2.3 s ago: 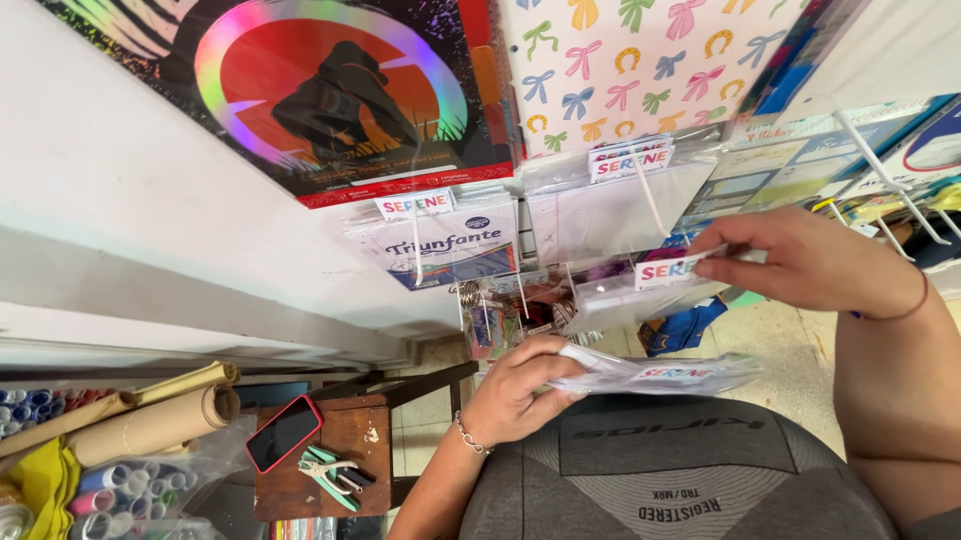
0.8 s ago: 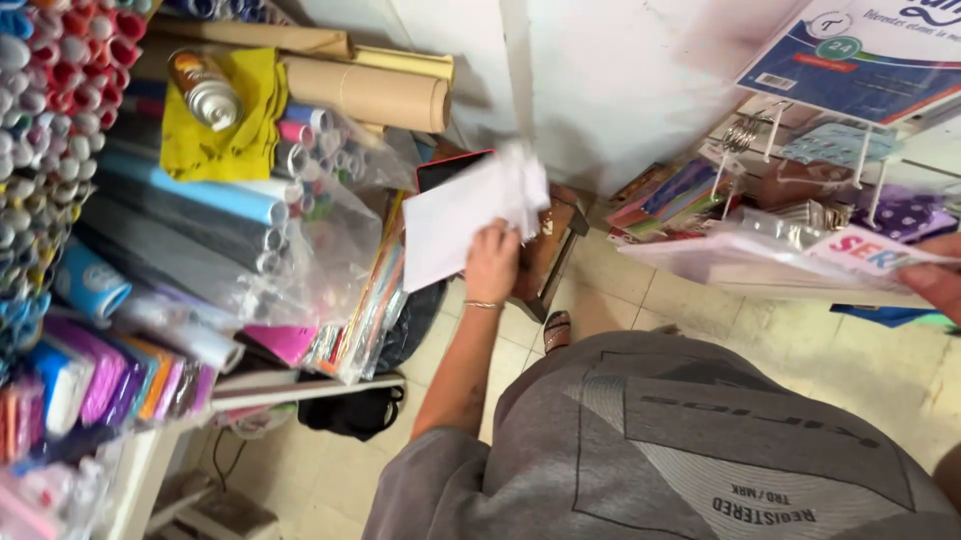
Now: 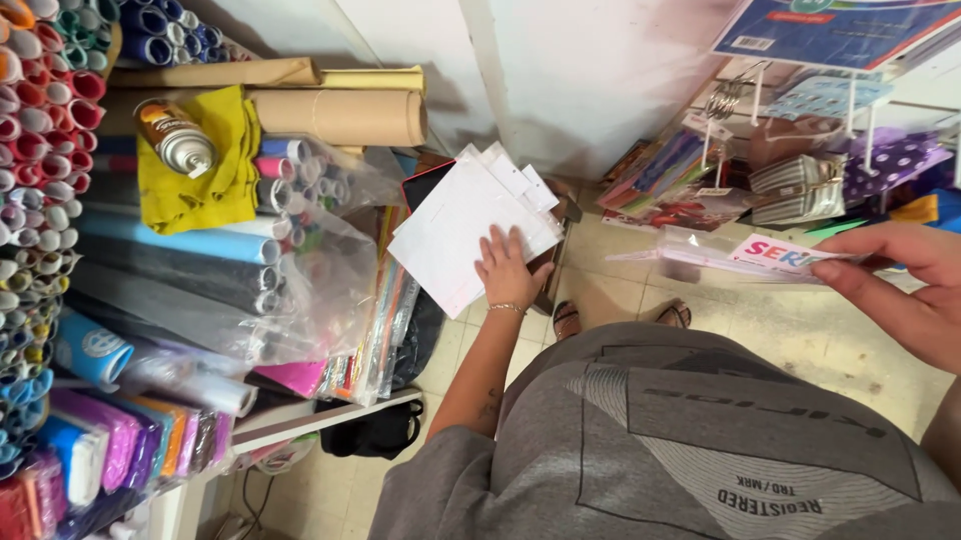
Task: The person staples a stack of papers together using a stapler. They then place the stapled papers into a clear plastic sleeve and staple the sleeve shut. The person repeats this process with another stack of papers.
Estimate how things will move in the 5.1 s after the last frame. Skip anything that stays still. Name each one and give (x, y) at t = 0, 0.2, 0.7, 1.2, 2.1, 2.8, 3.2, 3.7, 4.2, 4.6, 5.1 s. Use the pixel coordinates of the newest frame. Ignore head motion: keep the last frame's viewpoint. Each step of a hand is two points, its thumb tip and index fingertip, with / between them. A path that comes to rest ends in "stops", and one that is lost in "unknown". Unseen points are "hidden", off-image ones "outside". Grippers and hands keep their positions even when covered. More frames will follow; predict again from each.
stack of white papers in plastic sleeves: (470, 228) (474, 221) (486, 220) (484, 222) (492, 227) stops
lined paper pack in clear sleeve: (728, 258) (717, 260) (709, 261) (703, 263) (671, 300) (674, 317) (679, 319) (686, 311) (691, 277) (699, 276) (579, 425)
SERENE label with punched hole: (784, 255) (765, 253) (746, 255) (734, 262) (689, 300) (689, 302) (690, 300) (697, 294) (697, 250) (705, 261) (582, 415)
left hand: (552, 265)/(511, 227) (522, 268)/(522, 229) (537, 264)/(535, 225) (544, 249)/(525, 212) (672, 307)/(674, 274) (671, 299)/(664, 288) (667, 291)/(661, 279) (673, 289)/(664, 279) (638, 264)/(641, 258) (649, 289)/(649, 279) (555, 461)/(552, 452)
right hand: (824, 270)/(822, 246) (808, 269)/(802, 246) (793, 268)/(786, 249) (778, 277)/(771, 258) (718, 307)/(703, 289) (695, 311)/(688, 286) (713, 317)/(708, 315) (719, 313)/(728, 314) (746, 285)/(744, 214) (735, 290)/(707, 220) (617, 377)/(602, 361)

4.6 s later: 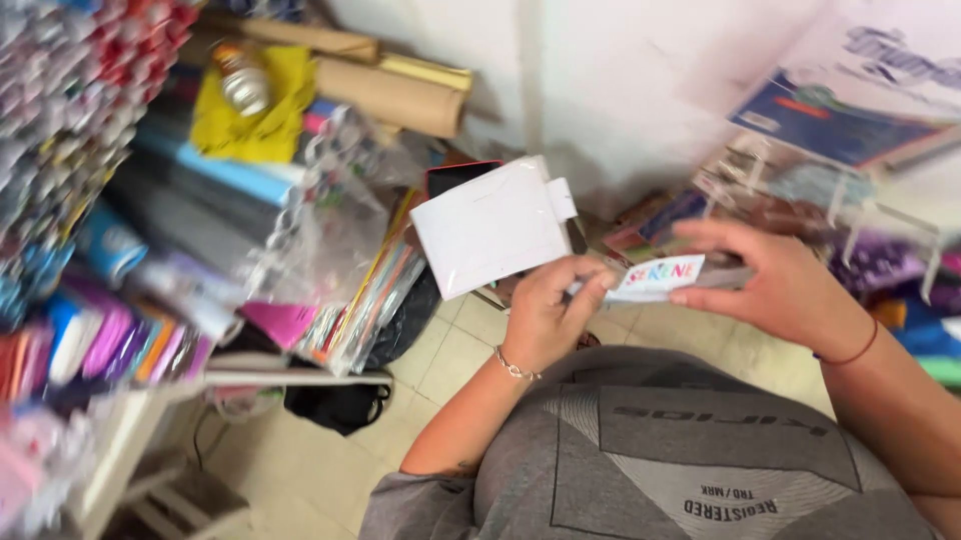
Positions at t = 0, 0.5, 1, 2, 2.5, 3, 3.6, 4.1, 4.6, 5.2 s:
lined paper pack in clear sleeve: (653, 285) (520, 392) outside outside outside outside outside outside outside outside
SERENE label with punched hole: (661, 273) (525, 383) outside outside outside outside outside outside outside outside
left hand: (606, 283)/(609, 276) (489, 410)/(489, 405) outside outside outside outside outside outside outside outside
right hand: (683, 307)/(672, 242) (564, 361)/(555, 346) outside outside outside outside outside outside outside outside

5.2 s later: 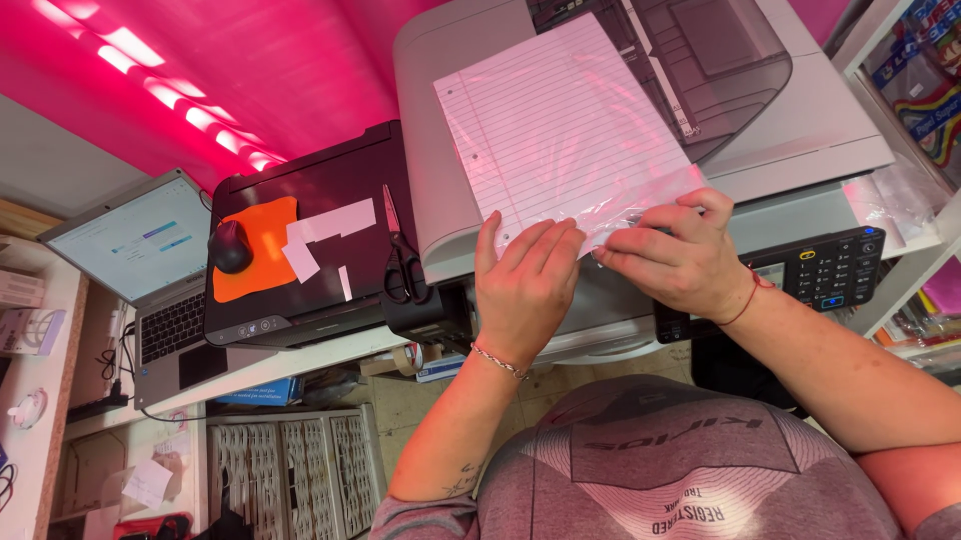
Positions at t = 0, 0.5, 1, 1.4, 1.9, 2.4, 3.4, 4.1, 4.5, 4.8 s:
lined paper pack in clear sleeve: (563, 138) (570, 140) (571, 136) (569, 135) (564, 133) (578, 151) (291, 287) (269, 259) (292, 251) (296, 250)
SERENE label with punched hole: (595, 245) (616, 254) (609, 251) (615, 254) (599, 251) (590, 261) (282, 404) (282, 345) (306, 343) (304, 342)
left hand: (566, 237)/(576, 235) (585, 239)/(593, 237) (584, 237)/(589, 229) (580, 237)/(585, 234) (553, 229)/(571, 215) (552, 248)/(567, 230) (238, 384)/(246, 373) (290, 357)/(280, 354) (332, 352)/(353, 353) (338, 346)/(354, 358)
right hand: (607, 247)/(613, 257) (627, 235)/(628, 245) (616, 250)/(624, 258) (633, 249)/(628, 250) (631, 258)/(625, 249) (718, 348)/(716, 341) (353, 319)/(362, 281) (313, 323)/(310, 298) (320, 334)/(311, 327) (316, 335)/(304, 331)

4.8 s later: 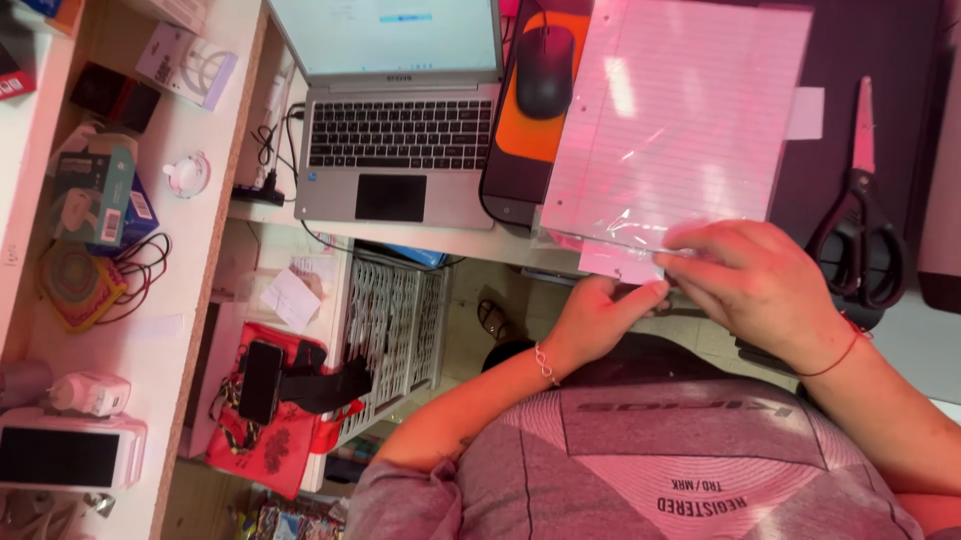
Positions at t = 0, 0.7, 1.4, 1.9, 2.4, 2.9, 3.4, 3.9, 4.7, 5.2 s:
lined paper pack in clear sleeve: (679, 127) (677, 133) (682, 126) (680, 128) (682, 128) (683, 127) (686, 119) (690, 122) (699, 125) (696, 127)
left hand: (663, 287)/(665, 305) (648, 280)/(606, 310) (637, 288)/(622, 297) (635, 284)/(591, 311) (632, 276)/(592, 300) (624, 277)/(594, 301) (617, 295)/(610, 298) (591, 290)/(599, 287) (619, 267)/(625, 301) (607, 264)/(615, 285)
right hand: (670, 272)/(659, 260) (663, 259)/(664, 258) (647, 275)/(658, 262) (639, 265)/(648, 258) (644, 258)/(646, 245) (644, 255)/(648, 246) (656, 256)/(664, 247) (643, 279)/(636, 257) (638, 254)/(641, 246) (619, 250)/(637, 250)

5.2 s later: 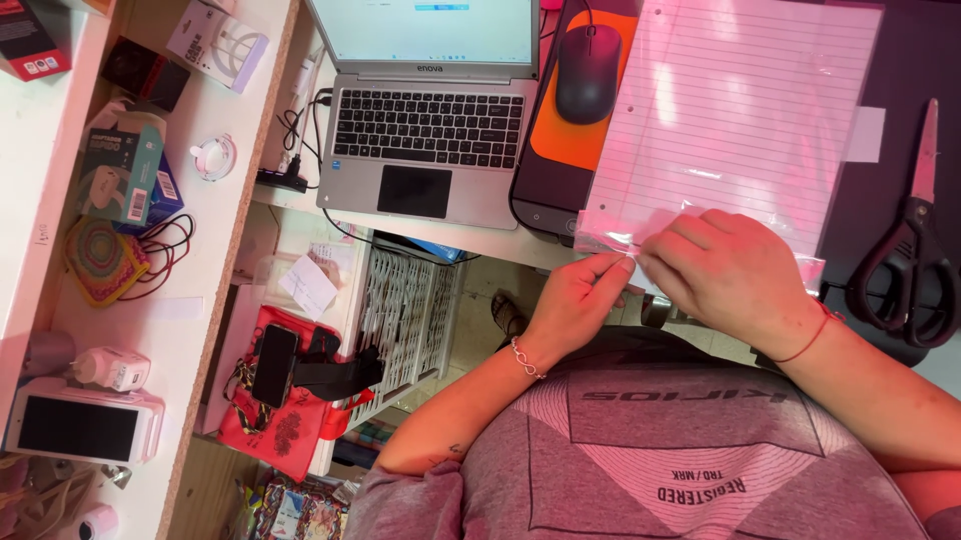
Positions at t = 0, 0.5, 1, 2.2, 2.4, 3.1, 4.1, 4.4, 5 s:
SERENE label with punched hole: (638, 273) (627, 287) (640, 298) hidden hidden (615, 273) hidden hidden hidden
left hand: (626, 264)/(632, 285) (629, 271)/(638, 285) (632, 302)/(631, 299) (650, 258)/(637, 265) (642, 253)/(637, 265) (616, 272)/(614, 269) (551, 247)/(565, 244) (448, 205)/(462, 265) (610, 244)/(620, 205)
right hand: (640, 251)/(659, 252) (647, 243)/(656, 244) (678, 266)/(676, 239) (671, 255)/(658, 244) (669, 254)/(660, 245) (676, 249)/(672, 245) (643, 328)/(637, 318) (584, 313)/(580, 300) (833, 194)/(837, 176)

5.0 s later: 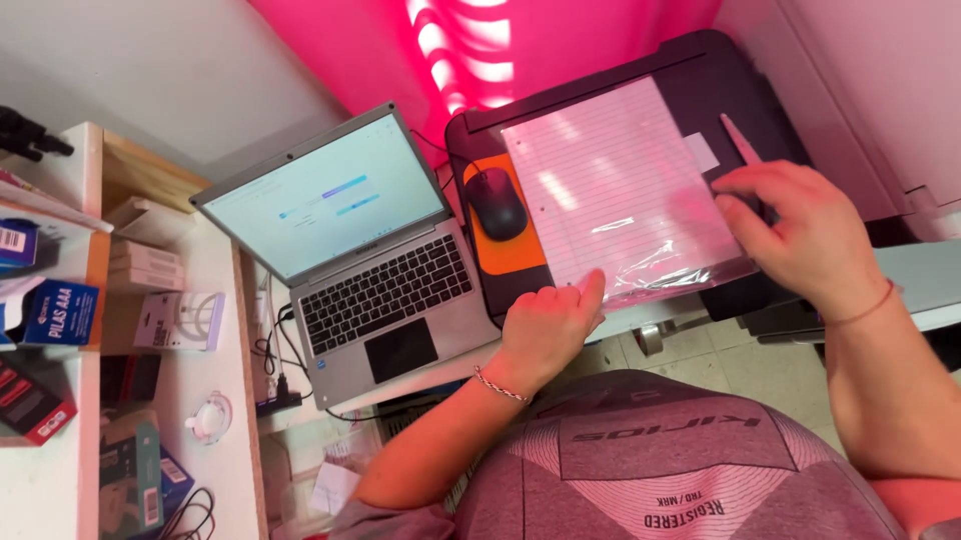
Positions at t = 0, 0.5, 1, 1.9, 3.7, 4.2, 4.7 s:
lined paper pack in clear sleeve: (623, 192) (627, 140) (622, 159) (602, 170) hidden outside outside
white SERENE label card: hidden (630, 221) (645, 298) (826, 278) outside outside outside
left hand: (597, 313)/(588, 282) (616, 186)/(582, 202) (608, 234)/(574, 261) (709, 93)/(695, 83) unknown
right hand: (727, 204)/(721, 191) (659, 292)/(640, 270) (683, 309)/(666, 290) (820, 297)/(834, 277) outside/(926, 474) outside outside

